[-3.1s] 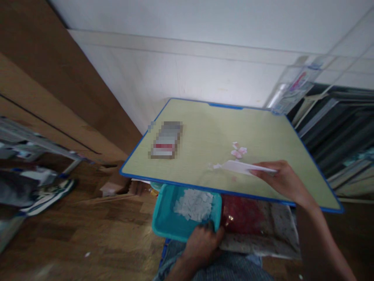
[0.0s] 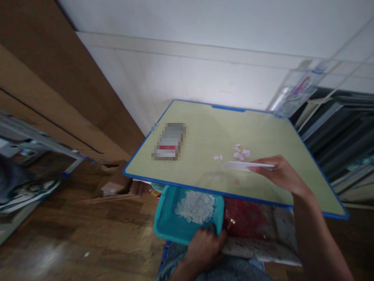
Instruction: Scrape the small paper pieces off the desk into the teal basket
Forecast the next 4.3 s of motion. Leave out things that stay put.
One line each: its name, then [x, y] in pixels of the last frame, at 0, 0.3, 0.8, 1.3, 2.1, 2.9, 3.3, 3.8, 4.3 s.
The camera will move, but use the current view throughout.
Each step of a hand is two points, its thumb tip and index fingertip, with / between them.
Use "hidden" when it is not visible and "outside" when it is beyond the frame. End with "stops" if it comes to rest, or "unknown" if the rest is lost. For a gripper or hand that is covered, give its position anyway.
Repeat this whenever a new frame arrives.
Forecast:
white flat scraper: [246, 166] [241, 164] [233, 160] [240, 165] [234, 170] [223, 180] [255, 185] [277, 162] [258, 181]
right hand: [251, 169]/[246, 166] [248, 170]/[243, 167] [239, 164]/[234, 161] [244, 170]/[239, 167] [240, 174]/[235, 174] [236, 176]/[225, 177] [273, 184]/[257, 184] [285, 164]/[280, 166] [266, 180]/[264, 181]

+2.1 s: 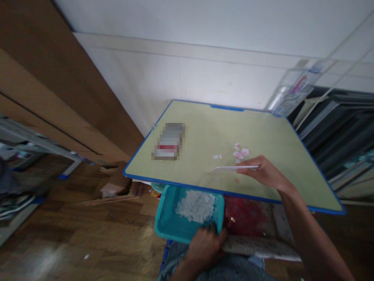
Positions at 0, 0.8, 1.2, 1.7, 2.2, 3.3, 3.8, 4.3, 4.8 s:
white flat scraper: [234, 169] [223, 179] [254, 184] [276, 160] [258, 179] [262, 170] [262, 166] [266, 163] [273, 176]
right hand: [239, 172]/[235, 173] [236, 175]/[226, 176] [273, 182]/[256, 182] [284, 162]/[280, 164] [266, 178]/[264, 179] [272, 171]/[264, 170] [271, 171]/[264, 169] [273, 169]/[267, 166] [279, 180]/[271, 178]

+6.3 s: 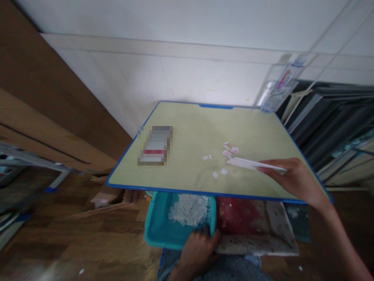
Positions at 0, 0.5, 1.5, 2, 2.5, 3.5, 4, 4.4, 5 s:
white flat scraper: [255, 165] [251, 172] [229, 178] [222, 163] [227, 171] [246, 180] [235, 179] [240, 178] [208, 175]
bunch of white paper scraps: [207, 158] [207, 158] [207, 158] [199, 174] [195, 180] [195, 180] [195, 180] [195, 180] [190, 183]
right hand: [261, 172]/[254, 170] [257, 179]/[250, 177] [235, 183]/[229, 184] [226, 167]/[222, 167] [232, 172]/[231, 174] [253, 183]/[249, 184] [242, 182]/[240, 187] [246, 181]/[248, 185] [214, 177]/[216, 183]

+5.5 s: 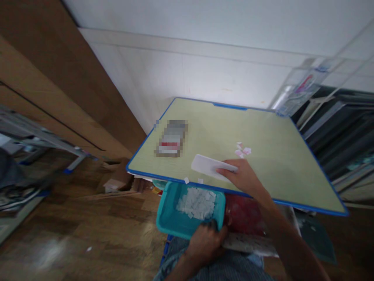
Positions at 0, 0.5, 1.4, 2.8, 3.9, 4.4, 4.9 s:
white flat scraper: [213, 168] [216, 168] [277, 168] [301, 194] [260, 166] [281, 198] [269, 194]
right hand: [219, 171]/[216, 174] [224, 173]/[219, 174] [286, 173]/[276, 169] [313, 198]/[301, 192] [269, 170]/[259, 166] [295, 205]/[279, 197] [279, 202]/[266, 195]

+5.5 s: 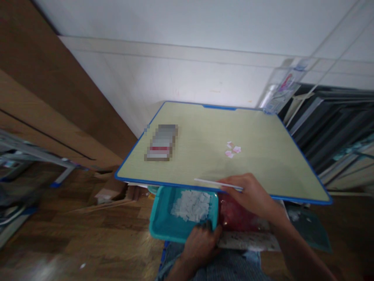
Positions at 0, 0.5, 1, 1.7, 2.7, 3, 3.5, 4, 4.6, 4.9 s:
white flat scraper: [217, 184] [255, 162] [246, 143] [259, 172] [246, 165] [243, 164] [252, 164] [243, 159] [241, 164] [218, 165]
pile of pink and white paper scraps: [233, 150] [233, 152] [234, 152] [236, 167] stops
right hand: [222, 190]/[211, 189] [258, 163]/[251, 162] [250, 152]/[243, 150] [266, 176]/[256, 171] [252, 168]/[243, 166] [248, 163]/[249, 170] [256, 164]/[259, 172] [249, 160]/[250, 167] [245, 167]/[249, 175] [224, 169]/[220, 170]

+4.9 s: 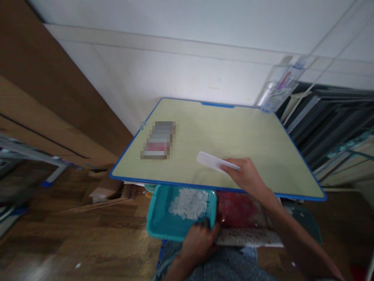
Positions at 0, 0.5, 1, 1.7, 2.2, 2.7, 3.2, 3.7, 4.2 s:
white flat scraper: [217, 163] [227, 171] [245, 177] [269, 187] [273, 174] [268, 184] [216, 175] [254, 163] [255, 169]
right hand: [223, 167]/[218, 168] [232, 175]/[226, 174] [250, 181]/[239, 177] [280, 191]/[268, 188] [282, 179]/[272, 176] [275, 189]/[264, 184] [220, 181]/[212, 181] [260, 169]/[254, 167] [261, 174]/[254, 172]

